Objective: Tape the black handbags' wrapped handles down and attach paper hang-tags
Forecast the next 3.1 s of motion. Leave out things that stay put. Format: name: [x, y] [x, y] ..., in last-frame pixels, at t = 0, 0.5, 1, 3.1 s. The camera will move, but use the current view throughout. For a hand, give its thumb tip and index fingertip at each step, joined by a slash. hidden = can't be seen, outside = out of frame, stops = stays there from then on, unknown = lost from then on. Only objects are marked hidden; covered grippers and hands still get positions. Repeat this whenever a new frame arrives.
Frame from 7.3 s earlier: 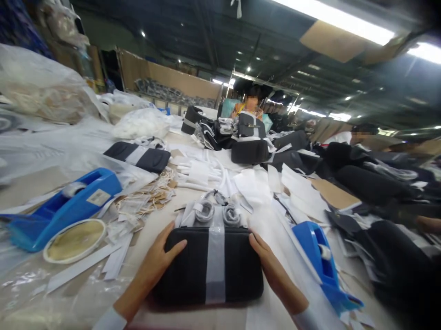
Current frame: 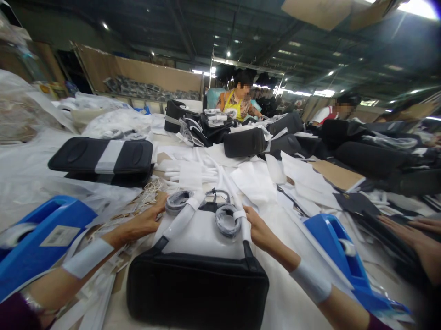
black handbag with wrapped handles: [200, 268] [198, 263] [197, 266] [194, 275]
left hand: [169, 226]/[177, 216] [181, 214]/[184, 210] unknown
right hand: [236, 225]/[232, 221] [238, 219]/[236, 218] [237, 216]/[237, 217] [249, 290]/[240, 252]

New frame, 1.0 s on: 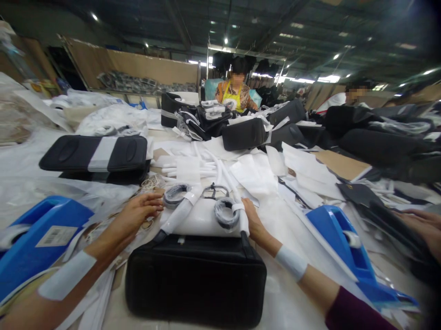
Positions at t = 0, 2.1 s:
black handbag with wrapped handles: [197, 261] [190, 273]
right hand: [237, 211]/[237, 211] [247, 288]/[239, 248]

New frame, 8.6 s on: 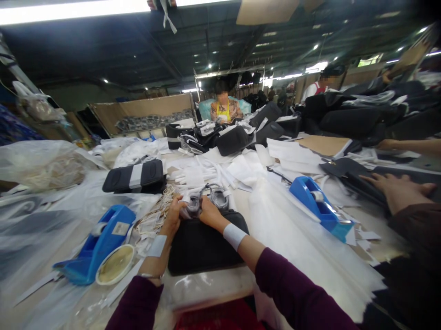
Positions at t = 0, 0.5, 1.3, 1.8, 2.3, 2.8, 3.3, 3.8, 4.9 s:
left hand: [187, 204]/[186, 198] [186, 206]/[186, 198] [190, 201]/[191, 197] [190, 207]/[199, 202] [191, 207]/[199, 202] [202, 194]/[209, 190] [212, 194]/[215, 195] [209, 190]/[211, 188] [200, 195]/[205, 192]
right hand: [201, 215]/[198, 203] [201, 216]/[195, 213] [188, 218]/[191, 216] [215, 208]/[214, 197] [209, 222]/[203, 212] [208, 232]/[202, 220] stops

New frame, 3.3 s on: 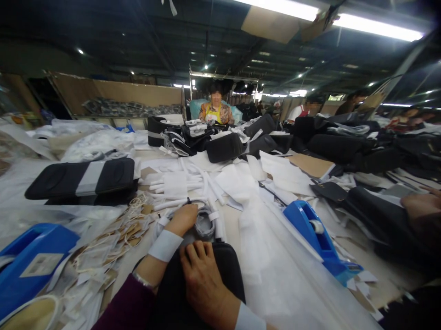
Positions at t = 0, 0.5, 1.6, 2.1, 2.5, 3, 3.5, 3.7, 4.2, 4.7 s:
black handbag with wrapped handles: [193, 273] [190, 275] [190, 279] [185, 277] [185, 280] stops
folded white paper strip: hidden hidden hidden hidden [227, 186] [252, 244] [220, 240] [225, 244] [223, 242] hidden
left hand: [196, 212]/[199, 213] [193, 208]/[196, 204] [181, 220]/[188, 213] [200, 257]/[200, 247] [198, 272]/[200, 246] [196, 270]/[204, 243] [197, 275]/[204, 247] [198, 278]/[204, 251] [199, 277]/[203, 251] [200, 275]/[204, 250]
right hand: [185, 272]/[179, 252] [187, 274]/[179, 249] [185, 272]/[180, 252] [218, 188]/[218, 184] [241, 199]/[239, 194] [287, 252]/[275, 244] [230, 254]/[222, 253] [241, 263]/[231, 248] [227, 251]/[223, 249] [228, 264]/[229, 265]

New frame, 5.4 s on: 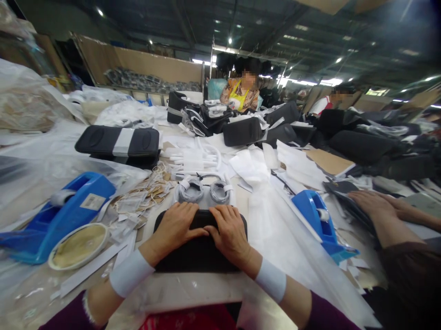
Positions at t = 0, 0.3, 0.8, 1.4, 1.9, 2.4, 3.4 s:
left hand: [209, 232]/[198, 214] [205, 224]/[191, 217] [199, 209]/[194, 216] [213, 182]/[212, 184] stops
right hand: [207, 224]/[208, 211] [208, 218]/[214, 219] [214, 216]/[205, 209] [213, 219]/[207, 212] [265, 225]/[262, 227] [261, 235]/[260, 240] [270, 232]/[262, 216]

